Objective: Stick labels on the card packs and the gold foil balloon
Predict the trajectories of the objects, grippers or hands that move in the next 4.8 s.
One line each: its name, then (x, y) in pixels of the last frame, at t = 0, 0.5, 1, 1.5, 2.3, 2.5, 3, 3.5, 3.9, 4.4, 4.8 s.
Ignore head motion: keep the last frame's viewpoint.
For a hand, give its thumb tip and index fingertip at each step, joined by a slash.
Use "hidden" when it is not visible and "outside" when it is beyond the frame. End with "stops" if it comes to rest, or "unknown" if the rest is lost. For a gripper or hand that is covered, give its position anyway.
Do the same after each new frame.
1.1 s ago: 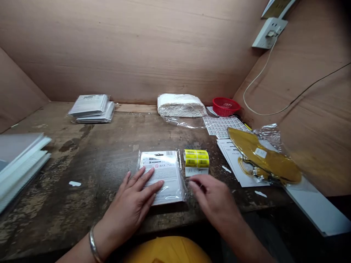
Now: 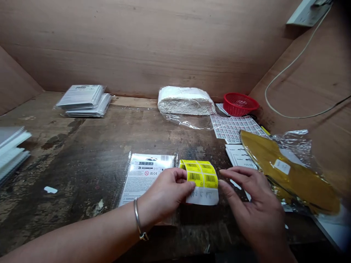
plastic-wrapped white card pack: (148, 179) (148, 179) (148, 179) (148, 179) (142, 193) (147, 189) (142, 190) stops
roll of yellow barcode labels: (200, 174) (194, 168) (195, 170) (197, 171) (186, 163) stops
yellow barcode label: (195, 178) (192, 174) (195, 181) (196, 181) (189, 192) (162, 190) (147, 193) (143, 198) stops
left hand: (203, 186)/(201, 185) (202, 174)/(199, 188) (198, 172)/(195, 184) (195, 171)/(199, 182) (116, 213)/(131, 187) (125, 221)/(136, 189) (126, 223)/(134, 187) (126, 224)/(133, 188) (125, 225)/(132, 189) (125, 224)/(138, 197) (125, 223)/(139, 202)
right hand: (219, 182)/(218, 173) (201, 179)/(199, 176) (202, 180)/(197, 175) (205, 179)/(202, 173) (198, 194)/(199, 192) (169, 189)/(171, 191) (151, 187)/(155, 184) (148, 192)/(150, 191) (147, 191)/(150, 191) (148, 191)/(151, 194) (151, 188)/(155, 184)

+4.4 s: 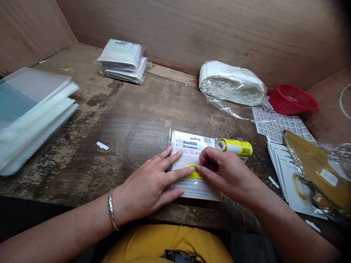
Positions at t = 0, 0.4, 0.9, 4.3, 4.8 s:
plastic-wrapped white card pack: (193, 164) (193, 164) (192, 165) outside hidden
right hand: (200, 167)/(204, 171) (204, 166)/(207, 163) (202, 198)/(203, 171) unknown

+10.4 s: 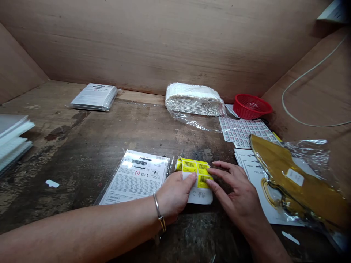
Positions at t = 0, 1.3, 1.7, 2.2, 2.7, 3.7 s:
plastic-wrapped white card pack: (137, 181) (135, 194) (139, 195) stops
roll of yellow barcode labels: (194, 170) (185, 169) stops
yellow barcode label: (205, 181) hidden (145, 185) (135, 197) (131, 201) (131, 200)
left hand: (200, 174)/(206, 176) (102, 193)/(118, 174) (108, 218)/(119, 189) (110, 215)/(121, 185) unknown

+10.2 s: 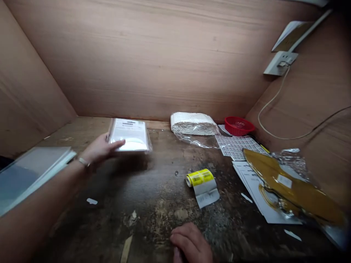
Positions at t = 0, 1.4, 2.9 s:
plastic-wrapped white card pack: (129, 136) (163, 191) (163, 191)
roll of yellow barcode labels: (200, 179) (206, 185) (202, 184)
left hand: (127, 142)/(122, 136) (204, 187)/(205, 187) (209, 197)/(210, 198)
right hand: (181, 246)/(172, 244) (217, 190)/(218, 190) (210, 190)/(209, 187)

